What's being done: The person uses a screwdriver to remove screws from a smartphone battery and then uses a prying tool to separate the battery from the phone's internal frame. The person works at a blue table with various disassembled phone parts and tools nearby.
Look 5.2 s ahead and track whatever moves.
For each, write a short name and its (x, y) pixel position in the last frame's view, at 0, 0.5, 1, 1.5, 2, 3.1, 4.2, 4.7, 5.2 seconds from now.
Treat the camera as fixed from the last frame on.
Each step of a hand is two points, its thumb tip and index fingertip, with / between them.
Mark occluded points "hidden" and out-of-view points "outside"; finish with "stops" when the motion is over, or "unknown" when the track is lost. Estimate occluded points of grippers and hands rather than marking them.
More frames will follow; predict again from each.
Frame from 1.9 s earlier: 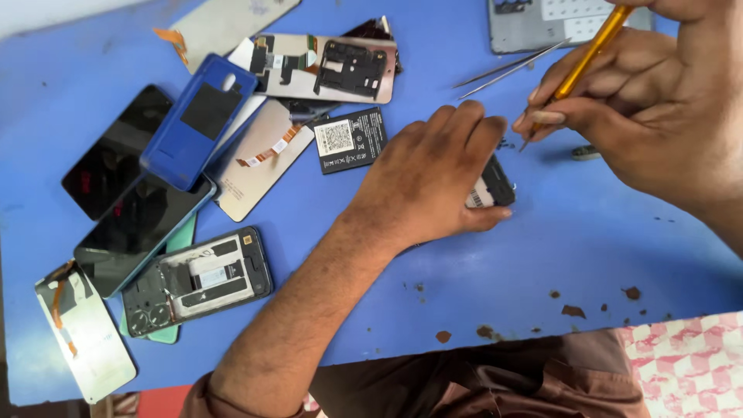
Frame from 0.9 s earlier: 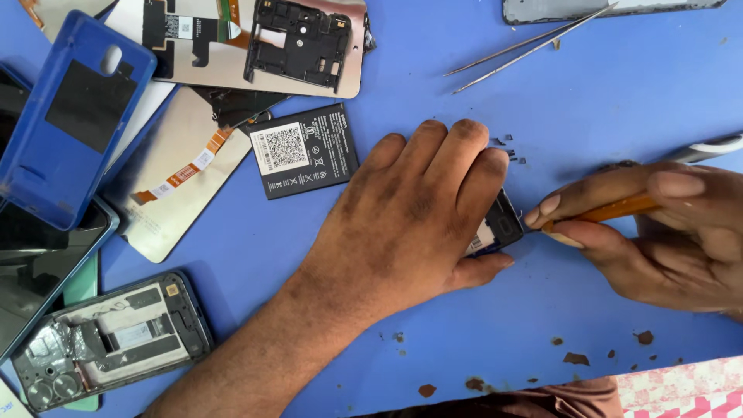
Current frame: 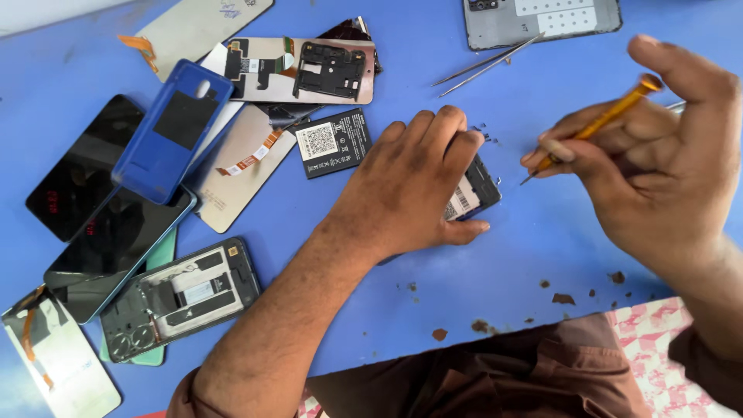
orange precision screwdriver: (594, 125) (589, 176) (559, 171) (552, 172) (543, 174) (533, 165) (520, 183) hidden hidden
left hand: (477, 238)/(470, 138) (455, 181)/(482, 152) (454, 184)/(487, 175) (458, 186)/(476, 178) (457, 186)/(475, 176) (461, 181)/(478, 169) (474, 183)/(479, 167) (448, 171)/(479, 150) (438, 178)/(463, 154)
right hand: (571, 139)/(640, 72) (578, 166)/(646, 131) (542, 166)/(600, 126) (539, 164)/(590, 130) (529, 170)/(571, 126) (521, 161)/(546, 123) (515, 174)/(522, 153) (494, 177)/(511, 156) (481, 191)/(507, 154)

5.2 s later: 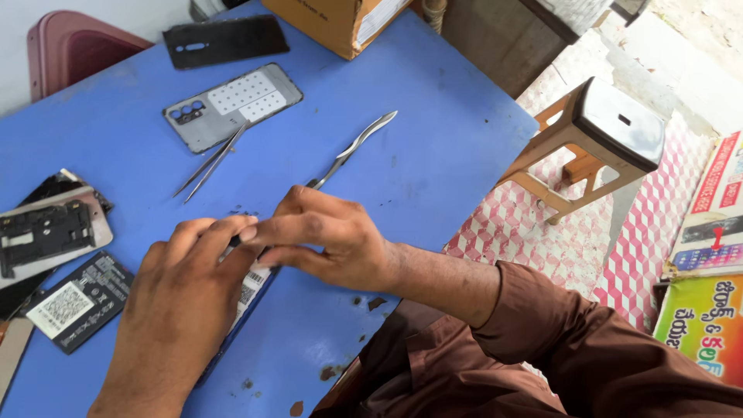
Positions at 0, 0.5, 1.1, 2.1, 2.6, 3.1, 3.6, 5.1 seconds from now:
orange precision screwdriver: hidden hidden (312, 226) (311, 222) (323, 210) (359, 107) (270, 170) (274, 153)
left hand: (240, 271)/(250, 238) (258, 259)/(262, 233) (256, 268)/(266, 248) (259, 268)/(270, 247) (234, 262)/(217, 257) (222, 268)/(179, 275) (231, 295)/(189, 294) (240, 267)/(212, 267)
right hand: (266, 268)/(256, 234) (285, 258)/(274, 253) (293, 236)/(275, 217) (294, 257)/(284, 212) (314, 231)/(307, 196) (339, 130)/(350, 149) (262, 173)/(243, 168) (289, 257)/(241, 239)

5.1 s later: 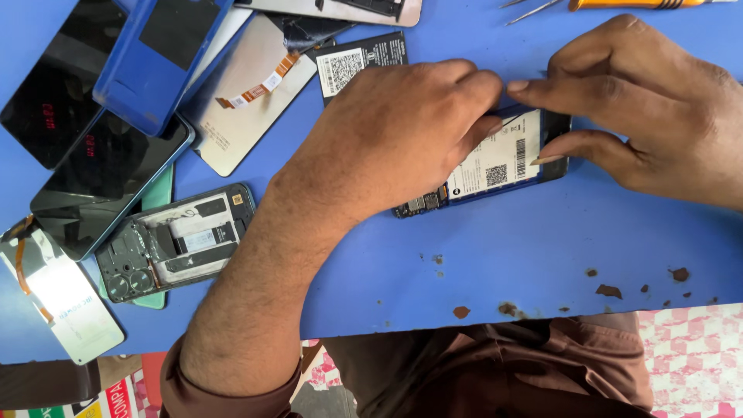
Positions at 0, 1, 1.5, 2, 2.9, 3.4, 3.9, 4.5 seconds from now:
opened blue smartphone with white label and exposed circuit board: (478, 165) (467, 170) (454, 177) (461, 196) (454, 199) (465, 197) (475, 189) (503, 179)
gray and white toothbrush: outside outside outside (365, 310) (278, 112) (388, 125) (447, 196) (565, 247)
left hand: (496, 131)/(468, 109) (469, 139)/(431, 131) (453, 139)/(444, 100) (448, 149)/(444, 103) (446, 124)/(438, 103) (444, 130)/(434, 109) (450, 123)/(437, 92) (462, 140)/(442, 89)
right hand: (546, 155)/(522, 98) (690, 116)/(687, 52) (713, 129)/(711, 106) (536, 197)/(536, 186) (509, 159)/(501, 140) (521, 171)/(507, 156) (543, 210)/(542, 192) (609, 237)/(603, 221)

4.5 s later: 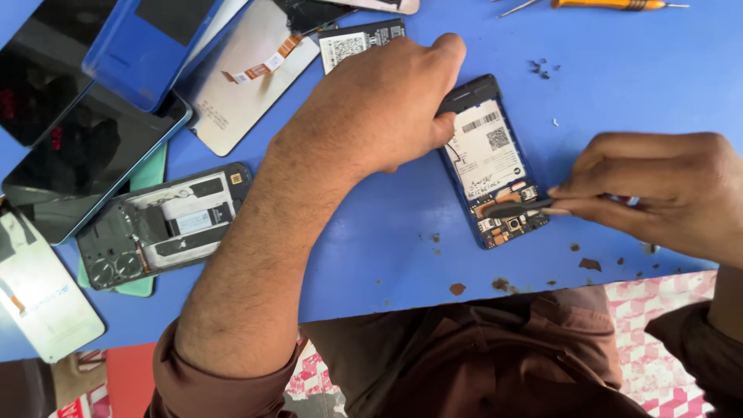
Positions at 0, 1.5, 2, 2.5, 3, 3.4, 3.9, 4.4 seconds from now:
gray and white toothbrush: (569, 201) (577, 243) (593, 243) (577, 258) (604, 242) (595, 231) (626, 222) (629, 199)
left hand: (450, 125)/(431, 75) (480, 154)/(484, 147) (472, 170)/(489, 154) (469, 172)/(494, 149) (459, 176)/(501, 143) (464, 171)/(499, 143) (465, 168)/(499, 141) (463, 165)/(498, 139)
right hand: (580, 215)/(574, 201) (578, 262)/(542, 231) (569, 266)/(545, 242) (566, 272)/(538, 237) (596, 253)/(563, 231) (587, 237)/(560, 221) (598, 223)/(573, 207) (614, 215)/(587, 198)

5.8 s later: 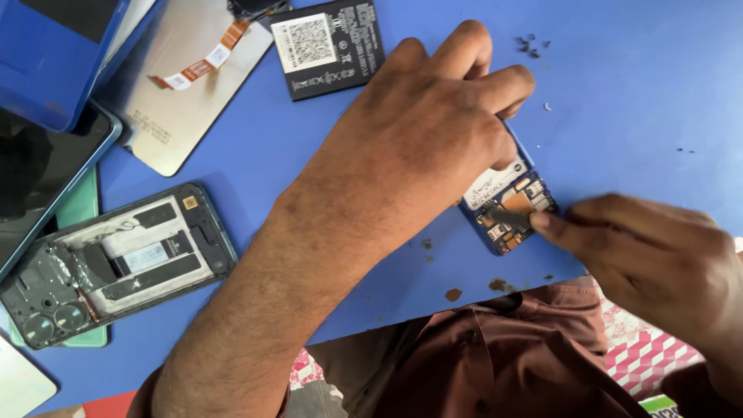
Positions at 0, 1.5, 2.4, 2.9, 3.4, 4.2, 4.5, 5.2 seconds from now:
gray and white toothbrush: (575, 225) (572, 226) (633, 228) (651, 224) (665, 215) (617, 236) (622, 238) (620, 224)
left hand: (492, 164)/(485, 155) (481, 169)/(497, 153) (466, 180)/(500, 160) (466, 184)/(503, 161) (476, 171)/(502, 159) (472, 178)/(509, 153) stops
right hand: (575, 227)/(555, 212) (557, 240)/(530, 222) (598, 233)/(576, 220) (618, 219)/(593, 204) (641, 222)/(614, 204) (585, 244)/(570, 226) (582, 241)/(561, 220) (589, 230)/(573, 214)

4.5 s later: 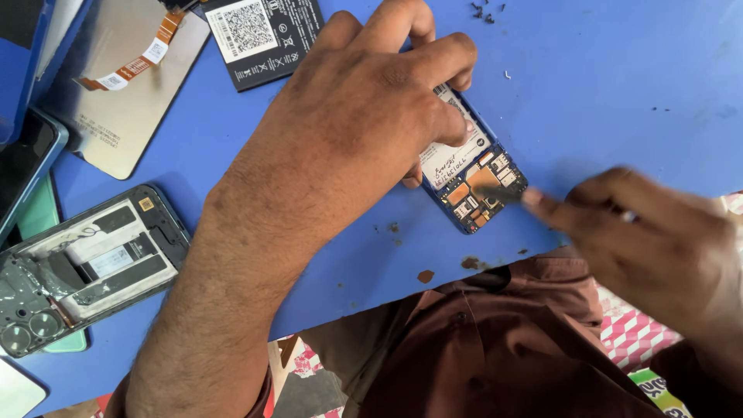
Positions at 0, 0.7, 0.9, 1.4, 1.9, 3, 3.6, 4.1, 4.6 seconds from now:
opened blue smartphone with white label and exposed circuit board: (453, 151) (452, 154) (453, 153) (461, 142) (446, 100) (462, 89) (491, 125) (470, 124) (475, 126)
gray and white toothbrush: (592, 209) (590, 195) (588, 195) (570, 212) (664, 140) (742, 137) (661, 207) (641, 158) (648, 173)
left hand: (432, 155)/(454, 131) (430, 159)/(455, 131) (426, 170)/(460, 132) (426, 169)/(469, 126) (385, 115)/(456, 58) (424, 135)/(460, 47) (445, 162)/(483, 95) (436, 140)/(466, 92) (432, 155)/(469, 96)
right hand: (553, 216)/(528, 196) (561, 204)/(541, 189) (557, 212)/(537, 196) (542, 217)/(529, 201) (603, 183)/(590, 156) (648, 177)/(627, 140) (619, 189)/(598, 201) (584, 163)/(582, 157) (604, 165)/(593, 161)

